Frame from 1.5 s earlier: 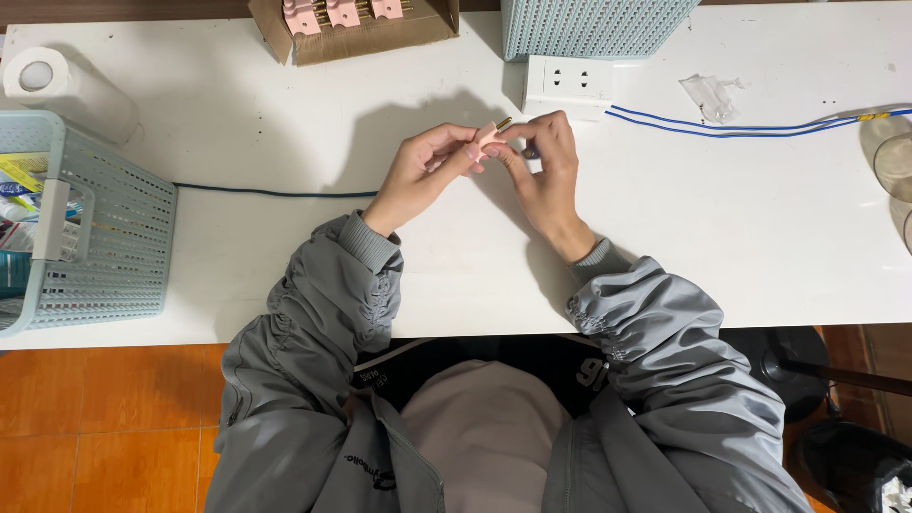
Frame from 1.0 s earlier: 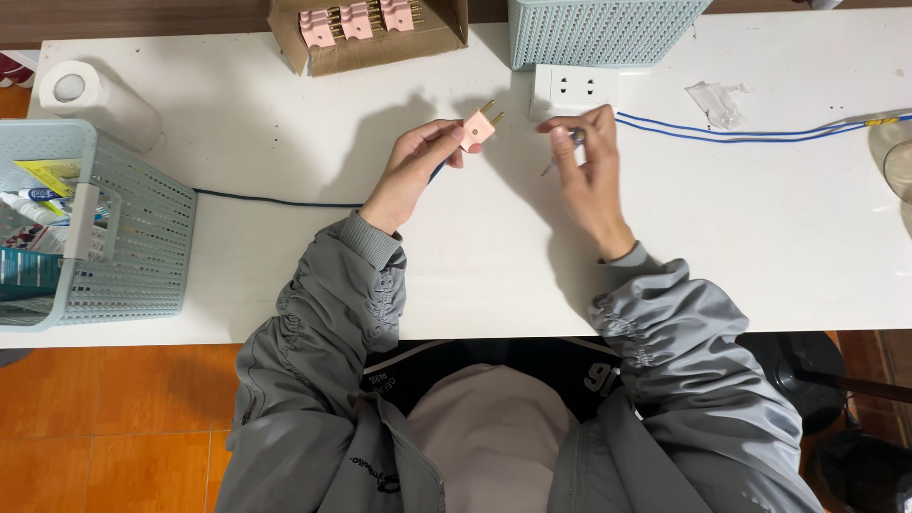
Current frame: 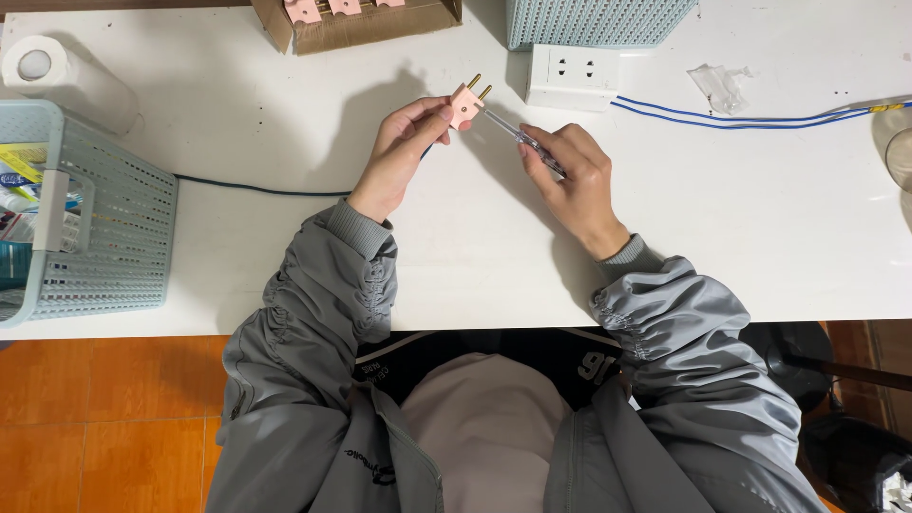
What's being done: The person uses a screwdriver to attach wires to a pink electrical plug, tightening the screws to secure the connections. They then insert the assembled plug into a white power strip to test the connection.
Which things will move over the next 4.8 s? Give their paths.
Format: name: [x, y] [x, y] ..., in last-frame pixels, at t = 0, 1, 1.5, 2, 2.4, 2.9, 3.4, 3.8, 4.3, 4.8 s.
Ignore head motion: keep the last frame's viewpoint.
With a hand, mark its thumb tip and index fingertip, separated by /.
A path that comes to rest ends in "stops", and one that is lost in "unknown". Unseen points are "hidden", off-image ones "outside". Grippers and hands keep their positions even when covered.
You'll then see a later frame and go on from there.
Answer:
pink two-pin plug with blue cord: [465, 104] [473, 103] [478, 108] [489, 129] [492, 139] [497, 151] [494, 152] [490, 142] [473, 122] [465, 114]
clear-handled tester screwdriver: [527, 140] [509, 136] [512, 137] [519, 143] hidden hidden hidden [521, 152] [520, 150] [515, 158]
left hand: [450, 112]/[461, 104] [465, 121]/[462, 109] [472, 129]/[464, 113] [476, 148]/[475, 147] [475, 154]/[475, 160] [479, 167]/[484, 172] [478, 166]/[480, 173] [478, 160]/[481, 161] [463, 142]/[463, 140] [454, 134]/[457, 120]
right hand: [523, 147]/[525, 132] [525, 144]/[517, 143] [528, 145]/[526, 145] [524, 145]/[507, 142] [526, 142]/[511, 145] [525, 149]/[512, 158] [536, 152]/[515, 154] [524, 150]/[512, 141] [513, 152]/[510, 142] [508, 163]/[513, 156]

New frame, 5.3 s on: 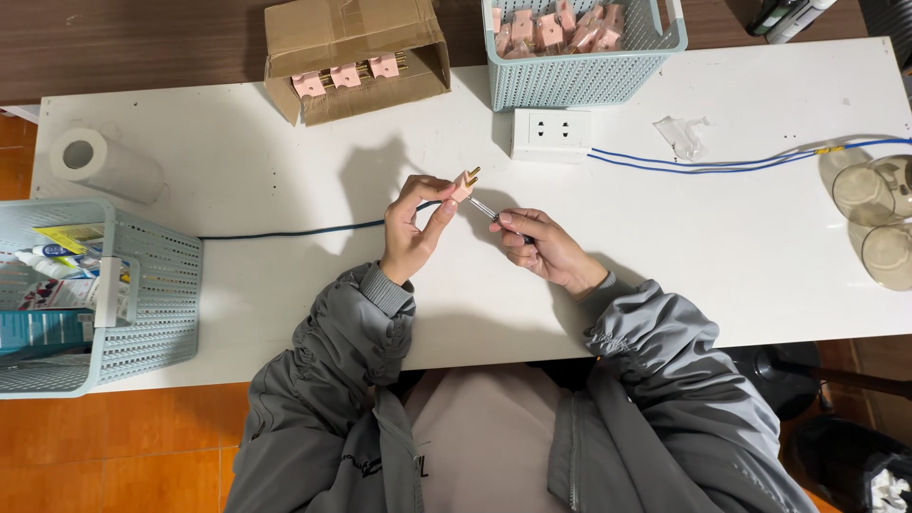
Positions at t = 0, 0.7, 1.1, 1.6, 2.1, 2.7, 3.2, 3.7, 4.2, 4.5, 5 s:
pink two-pin plug with blue cord: [462, 187] [471, 185] [472, 188] [453, 188] [449, 190] [453, 199] [462, 202] [464, 206] stops
clear-handled tester screwdriver: [502, 221] [520, 191] [525, 179] stops
white power socket with blue wires: [550, 134] [550, 134] [546, 133] [554, 134] [478, 233] [478, 224] [479, 216] stops
left hand: [452, 202]/[454, 192] [463, 200]/[462, 180] [459, 200]/[460, 180] [437, 197]/[447, 178] [440, 204]/[446, 191] [432, 197]/[449, 204] [448, 211]/[458, 221] [460, 211]/[499, 188] [475, 222]/[469, 186] [471, 220]/[465, 198] [474, 226]/[469, 190]
right hand: [503, 218]/[493, 228] [507, 197]/[514, 183] [539, 152]/[565, 120] [528, 159]/[562, 100] [468, 254]/[474, 203] [468, 249]/[476, 195] [465, 246]/[471, 188] [465, 247]/[472, 182] [467, 247]/[466, 202] [464, 247]/[467, 206] [472, 248]/[470, 192]

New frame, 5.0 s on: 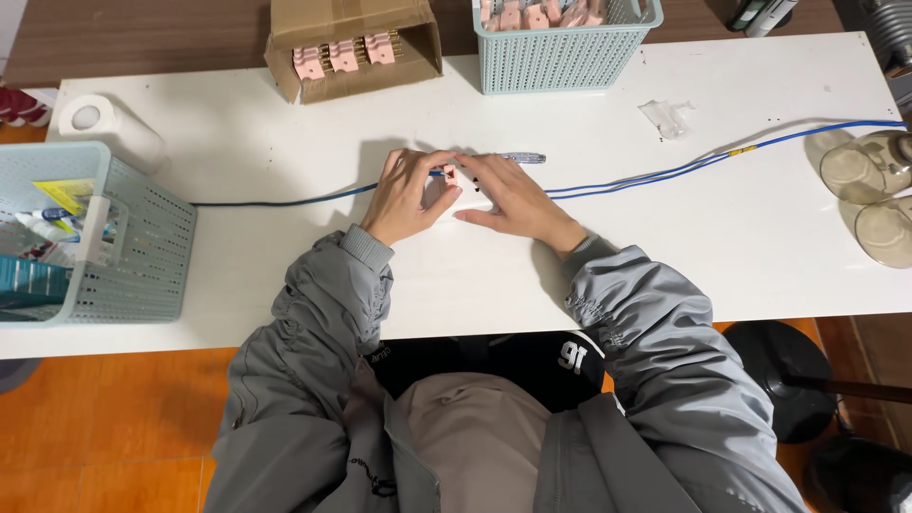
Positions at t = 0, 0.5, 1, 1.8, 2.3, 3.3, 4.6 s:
left hand: [459, 193]/[454, 154] [455, 189]/[449, 152] [569, 480]/[625, 444] outside/[554, 496] [492, 455]/[562, 424] [427, 164]/[432, 150] [431, 165]/[448, 166]

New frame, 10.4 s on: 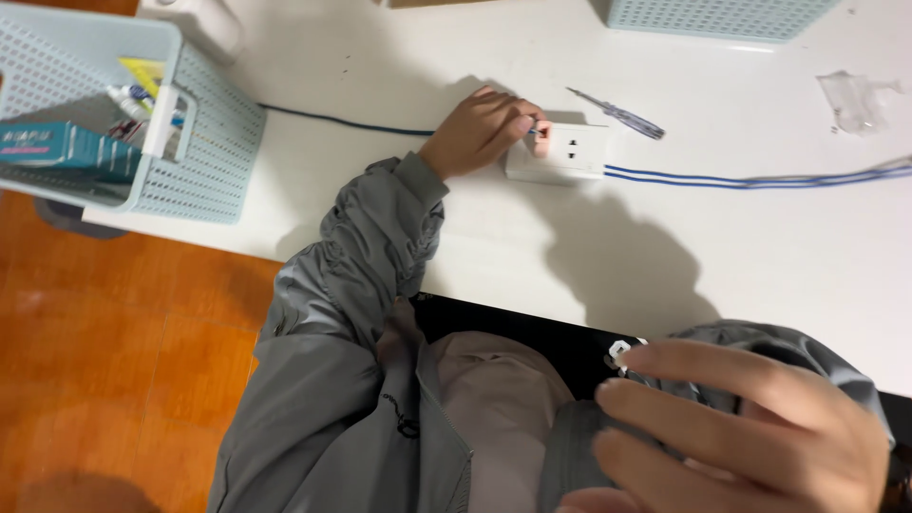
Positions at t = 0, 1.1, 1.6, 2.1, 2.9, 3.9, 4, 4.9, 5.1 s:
right hand: [568, 504]/[612, 452] [520, 393]/[558, 394] unknown

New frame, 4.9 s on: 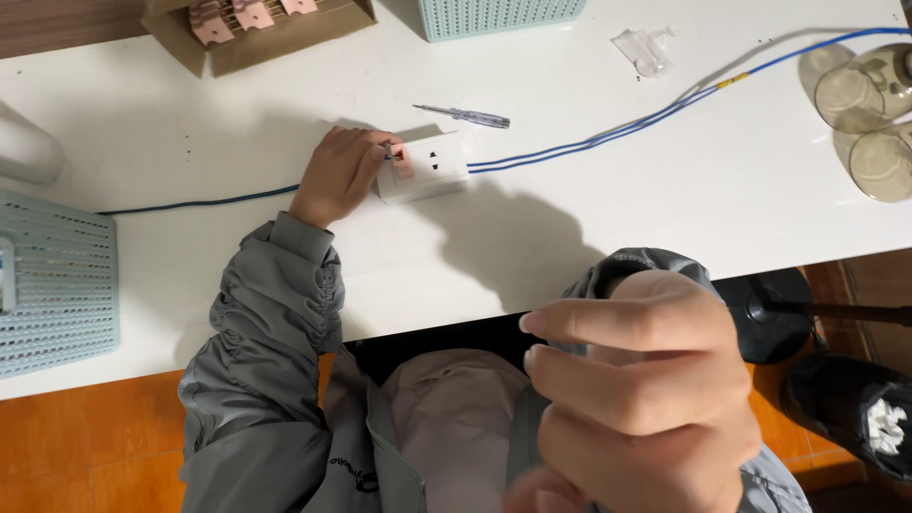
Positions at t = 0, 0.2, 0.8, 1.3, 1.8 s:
left hand: [376, 147]/[401, 141] [378, 148]/[402, 139] [377, 149]/[401, 140] [406, 204]/[399, 139] [410, 194]/[392, 122]
right hand: [492, 393]/[515, 372] [521, 275]/[531, 260] [479, 339]/[487, 318] [458, 255]/[459, 243] [429, 175]/[423, 121]

